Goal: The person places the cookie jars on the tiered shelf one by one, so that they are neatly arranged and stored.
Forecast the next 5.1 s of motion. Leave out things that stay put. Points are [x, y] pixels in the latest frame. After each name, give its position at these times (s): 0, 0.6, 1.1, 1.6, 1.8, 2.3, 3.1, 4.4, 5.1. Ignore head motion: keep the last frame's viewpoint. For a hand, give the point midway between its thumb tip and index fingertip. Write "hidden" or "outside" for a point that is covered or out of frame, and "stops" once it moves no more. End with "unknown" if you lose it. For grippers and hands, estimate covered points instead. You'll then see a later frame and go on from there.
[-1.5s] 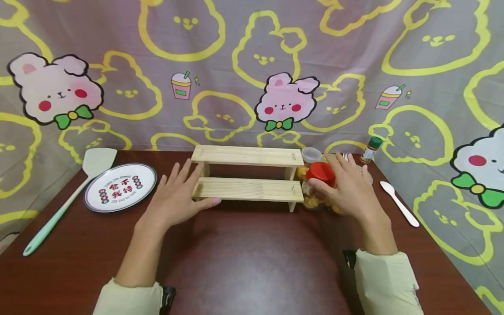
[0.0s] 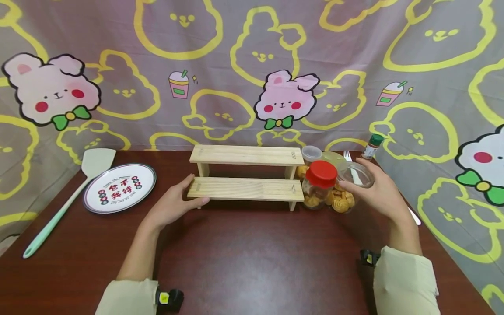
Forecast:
large clear cookie jar: [349, 187] [348, 187] [348, 188] [361, 179] [361, 172] [368, 155] [335, 134] [254, 139] [223, 135]
right hand: [350, 169] [350, 171] [352, 172] [366, 162] [367, 156] [373, 136] [339, 116] [251, 119] [220, 115]

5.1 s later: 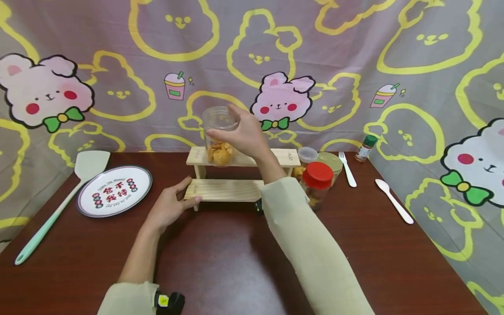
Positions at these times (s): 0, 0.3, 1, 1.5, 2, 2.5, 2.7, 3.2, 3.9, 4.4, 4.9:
right hand: [216, 117] [213, 117] [210, 114] [210, 111] [219, 113] [236, 121] [243, 122] [264, 129] [284, 137] [299, 147] [310, 155]

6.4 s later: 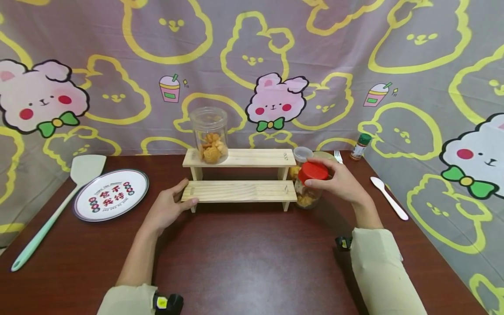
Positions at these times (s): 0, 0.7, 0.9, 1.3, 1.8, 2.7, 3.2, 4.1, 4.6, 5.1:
red-lidded cookie jar: [310, 185] [312, 182] [312, 180] [311, 174] [303, 169] [286, 158] [280, 149] [271, 140] [267, 136] [266, 135]
right hand: [307, 170] [308, 165] [308, 163] [309, 154] [301, 148] [283, 137] [278, 125] [265, 117] [261, 114] [260, 113]

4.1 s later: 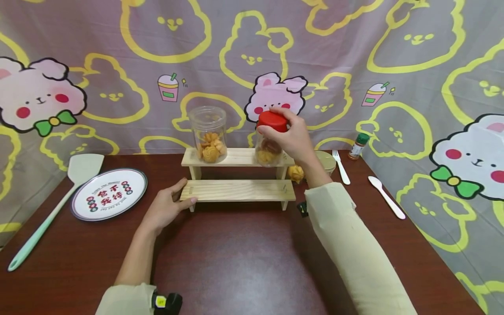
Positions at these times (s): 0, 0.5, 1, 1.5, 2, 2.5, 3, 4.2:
right hand: [264, 117] [260, 113] [259, 112] [262, 111] [269, 115] [278, 125] [285, 134] [296, 148]

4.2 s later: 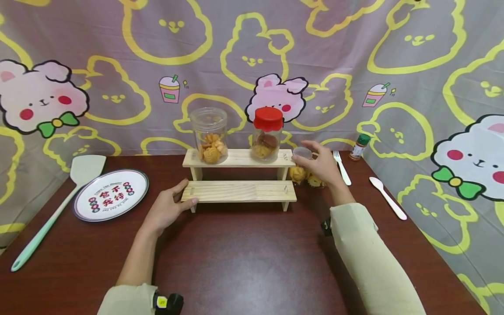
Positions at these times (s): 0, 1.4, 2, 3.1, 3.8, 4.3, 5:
small cookie jar with translucent lid: [300, 165] [301, 166] [309, 156] [256, 168] [233, 172] [224, 173] [218, 172]
right hand: [297, 149] [299, 155] [308, 143] [253, 154] [230, 159] [219, 161] [212, 161]

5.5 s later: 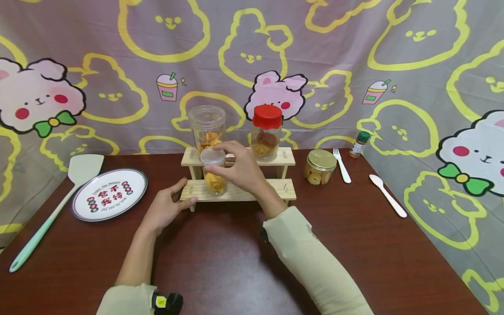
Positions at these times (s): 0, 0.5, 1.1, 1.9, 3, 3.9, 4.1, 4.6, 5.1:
right hand: [208, 160] [212, 159] [237, 161] [273, 153] [310, 150] [319, 155] [320, 156] [320, 159] [320, 160]

